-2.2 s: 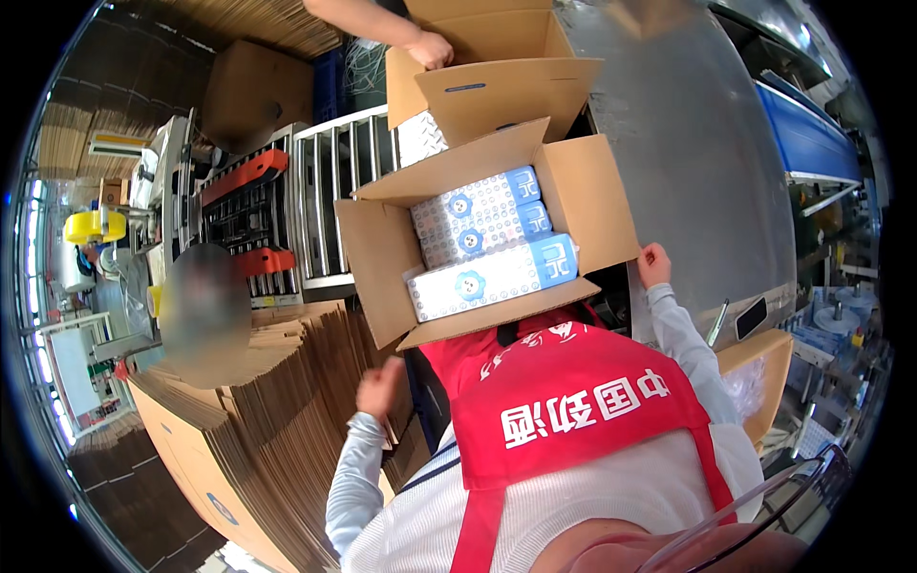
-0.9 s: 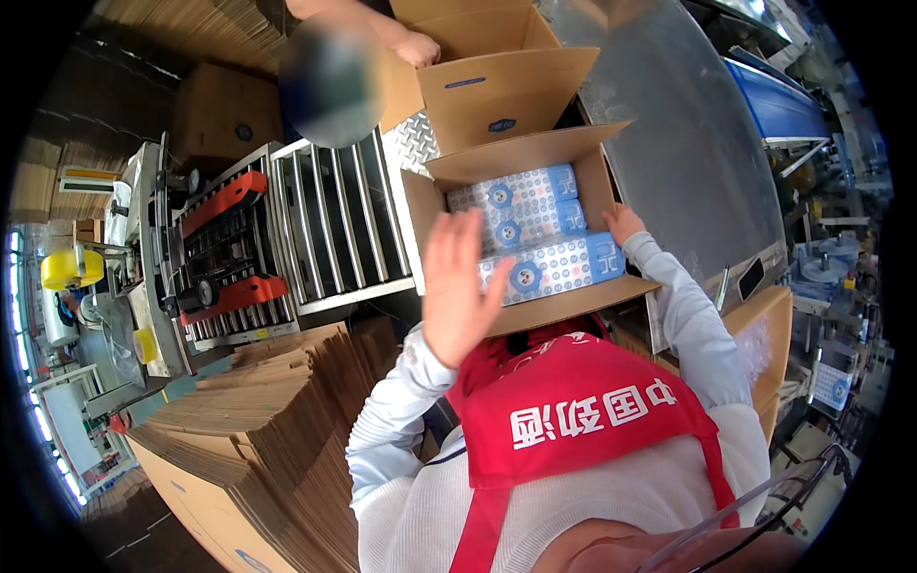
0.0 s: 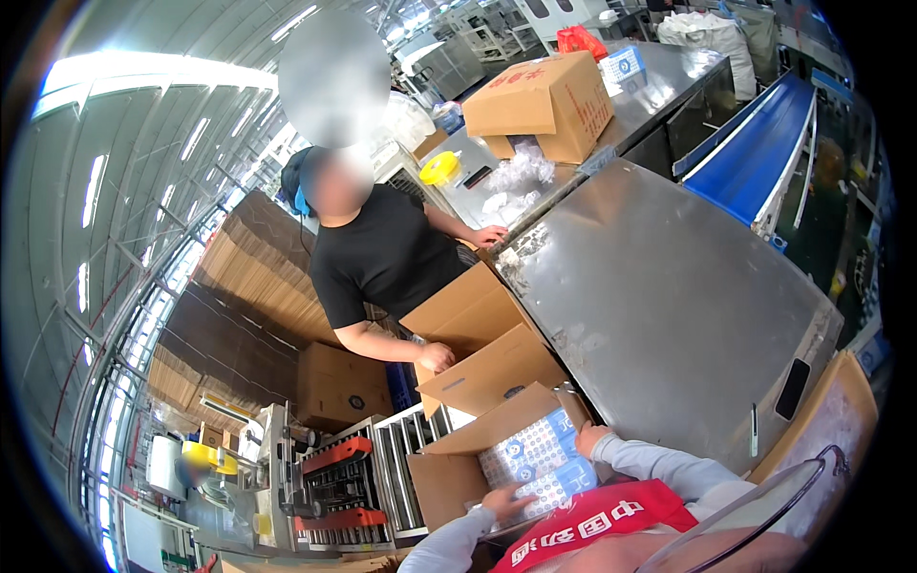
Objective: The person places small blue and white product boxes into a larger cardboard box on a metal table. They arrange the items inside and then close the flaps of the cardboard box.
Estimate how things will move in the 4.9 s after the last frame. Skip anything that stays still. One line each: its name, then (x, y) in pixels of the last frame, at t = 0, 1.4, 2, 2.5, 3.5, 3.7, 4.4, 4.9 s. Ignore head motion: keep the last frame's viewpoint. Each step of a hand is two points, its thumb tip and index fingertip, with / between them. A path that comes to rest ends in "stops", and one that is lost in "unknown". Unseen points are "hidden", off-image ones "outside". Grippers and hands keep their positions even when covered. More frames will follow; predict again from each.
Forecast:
left hand: (533, 499)/(525, 484) (564, 468)/(558, 460) (579, 475)/(568, 459) (579, 475)/(568, 457) (572, 480)/(562, 459) stops

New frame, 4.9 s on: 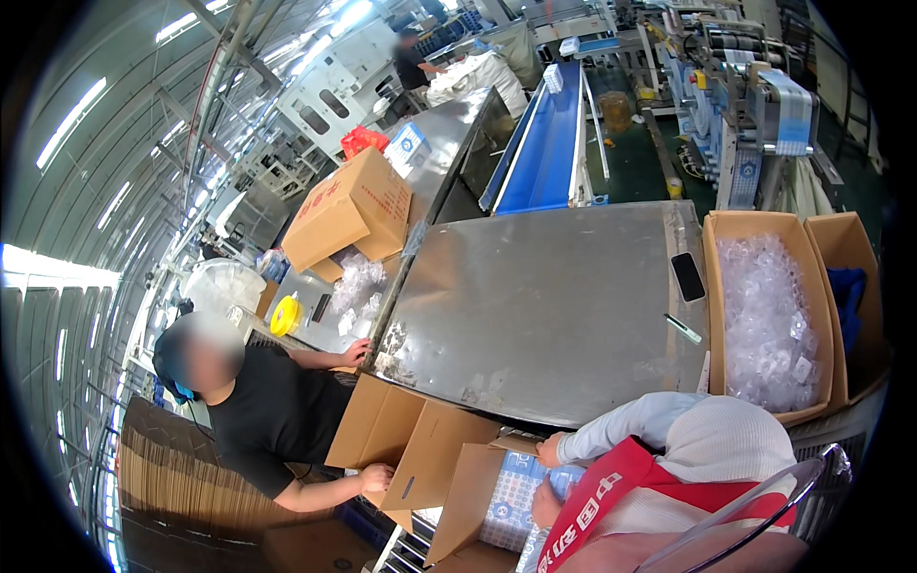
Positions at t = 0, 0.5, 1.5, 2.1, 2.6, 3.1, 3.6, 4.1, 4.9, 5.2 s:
blue and white product pack: (553, 79) (553, 79) (553, 79) (553, 79) (553, 79) (553, 79) (496, 186) (481, 240) (520, 220) (507, 232)
left hand: (573, 484)/(546, 477) (579, 481)/(550, 474) (578, 481)/(548, 475) (583, 480)/(553, 475) (582, 481)/(555, 476) (576, 494)/(546, 488) (533, 450)/(512, 438) (535, 361)/(494, 351) (541, 374)/(495, 358) (530, 365)/(477, 358)
right hand: (537, 461)/(544, 451) (546, 458)/(551, 446) (538, 462)/(551, 453) (542, 458)/(551, 451) (545, 458)/(552, 443) (558, 431)/(551, 428) (493, 267)/(490, 267) (515, 347)/(498, 331) (500, 299)/(502, 318) (507, 312)/(506, 312)

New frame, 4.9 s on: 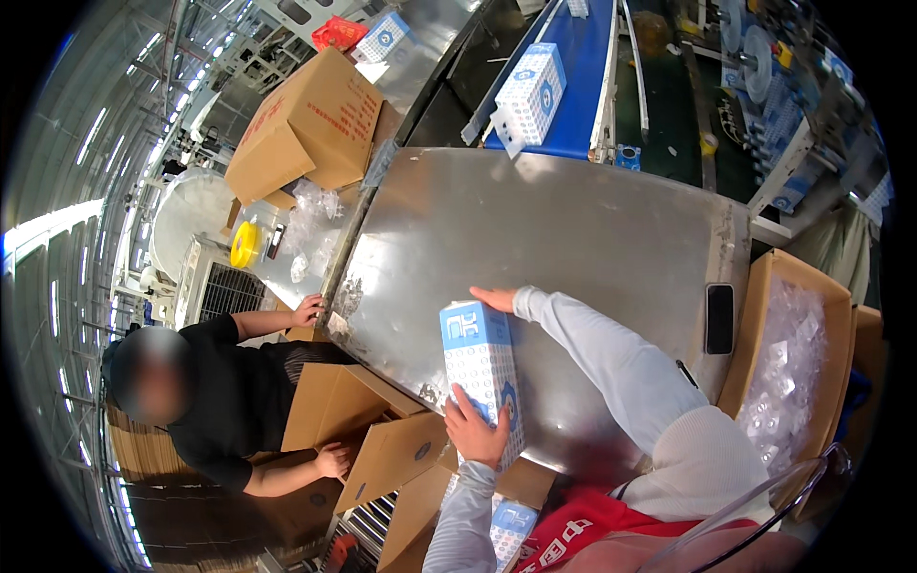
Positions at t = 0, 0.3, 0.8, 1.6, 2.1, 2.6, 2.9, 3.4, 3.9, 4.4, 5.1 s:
brown cardboard box: (466, 516) (466, 516) (466, 516) (466, 516) (466, 516) (466, 516) (466, 516) (451, 563) (441, 565) (424, 572) outside
blue and white product pack: (481, 375) (467, 383) (405, 466) (449, 545) outside outside outside outside outside outside hidden
blue and white product pack: (530, 97) (530, 97) (450, 239) outside (394, 569) (414, 533) (417, 535) (417, 541) (417, 541) (417, 541) hidden
left hand: (507, 409)/(452, 389) (495, 399)/(431, 383) (460, 508)/(432, 494) (493, 527)/(465, 515) (449, 565)/(425, 560) (411, 546)/(415, 531) (435, 546)/(399, 541) outside/(403, 568) (466, 571)/(441, 561) (452, 563)/(433, 563) (373, 561)/(350, 560)
right hand: (467, 292)/(470, 306) (475, 308)/(475, 300) (479, 249)/(419, 224) (408, 559)/(349, 518) (467, 515)/(439, 500) (486, 481)/(479, 449) (490, 483)/(481, 458) (482, 509)/(463, 495) (467, 547)/(446, 521) (420, 520)/(400, 512) (434, 532)/(438, 515)

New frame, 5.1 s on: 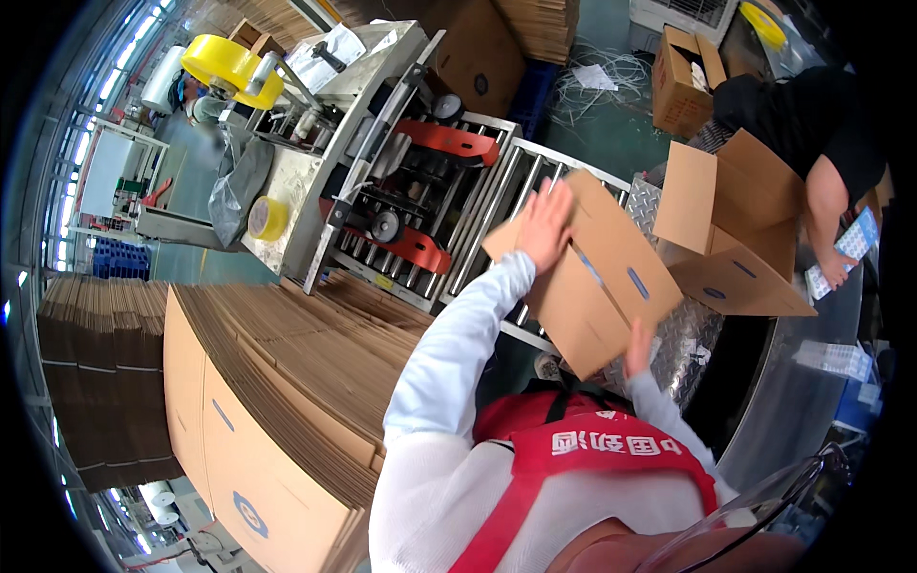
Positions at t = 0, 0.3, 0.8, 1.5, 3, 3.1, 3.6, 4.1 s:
brown cardboard box: (587, 272) (480, 183) (425, 198) (425, 198) hidden hidden hidden hidden
brown cardboard box: (236, 451) (236, 451) (236, 451) (251, 498) (746, 394) (727, 395) (722, 404) (616, 317)
left hand: (574, 233)/(559, 191) (488, 195)/(465, 165) (532, 220)/(505, 194) (358, 477)/(302, 475) (673, 350)/(649, 270) (701, 378)/(701, 300) (693, 499)/(678, 466) (497, 240)/(508, 245)
right hand: (640, 320)/(646, 310) (552, 204)/(580, 193) (544, 324)/(545, 305) (696, 354)/(692, 354) (794, 408)/(806, 395) (775, 403)/(783, 383) (738, 402)/(756, 390) (673, 361)/(670, 346)

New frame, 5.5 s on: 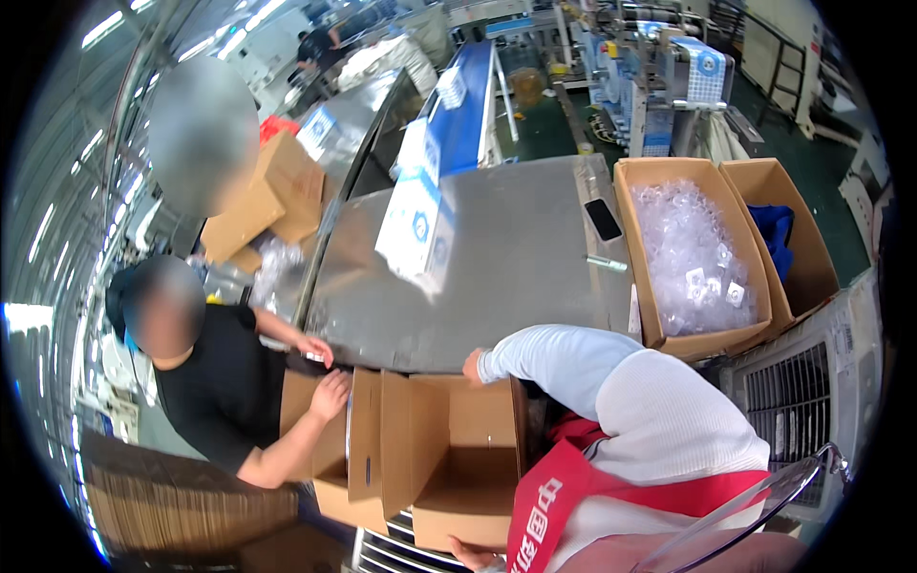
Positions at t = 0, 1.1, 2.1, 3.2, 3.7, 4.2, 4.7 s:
left hand: (446, 540)/(446, 524) (527, 393)/(474, 399) (510, 429)/(483, 429) (508, 423)/(485, 421) (505, 428)/(481, 429) (508, 434)/(485, 434) (518, 432)/(496, 432)
right hand: (473, 388)/(480, 378) (483, 406)/(464, 383) (492, 394)/(467, 377) (489, 395)/(465, 374) (487, 400)/(466, 379) (497, 404)/(489, 390) (501, 400)/(497, 390)

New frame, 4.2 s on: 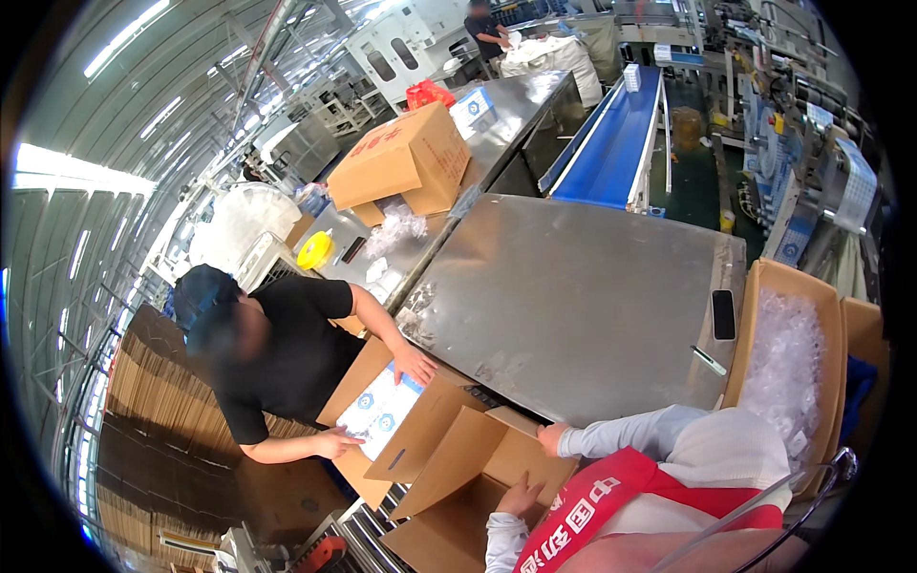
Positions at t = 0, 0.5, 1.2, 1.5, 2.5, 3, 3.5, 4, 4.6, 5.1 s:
blue and white product pack: (632, 77) (632, 77) (632, 77) (632, 77) (632, 77) (632, 77) (632, 77) (558, 156) (554, 303) (557, 302)
left hand: (543, 483)/(523, 473) (553, 486)/(533, 475) (559, 488)/(541, 476) (563, 488)/(545, 476) (563, 492)/(550, 486) (545, 488)/(538, 484) (540, 505)/(530, 501) (537, 453)/(528, 444) (575, 386)/(551, 353) (564, 396)/(561, 362)
right hand: (547, 451)/(547, 435) (553, 450)/(554, 438) (551, 450)/(554, 434) (553, 450)/(556, 433) (555, 457)/(548, 430) (539, 464)/(539, 442) (525, 262)/(502, 239) (546, 269)/(548, 259) (558, 291)/(554, 270) (555, 291)/(552, 271)

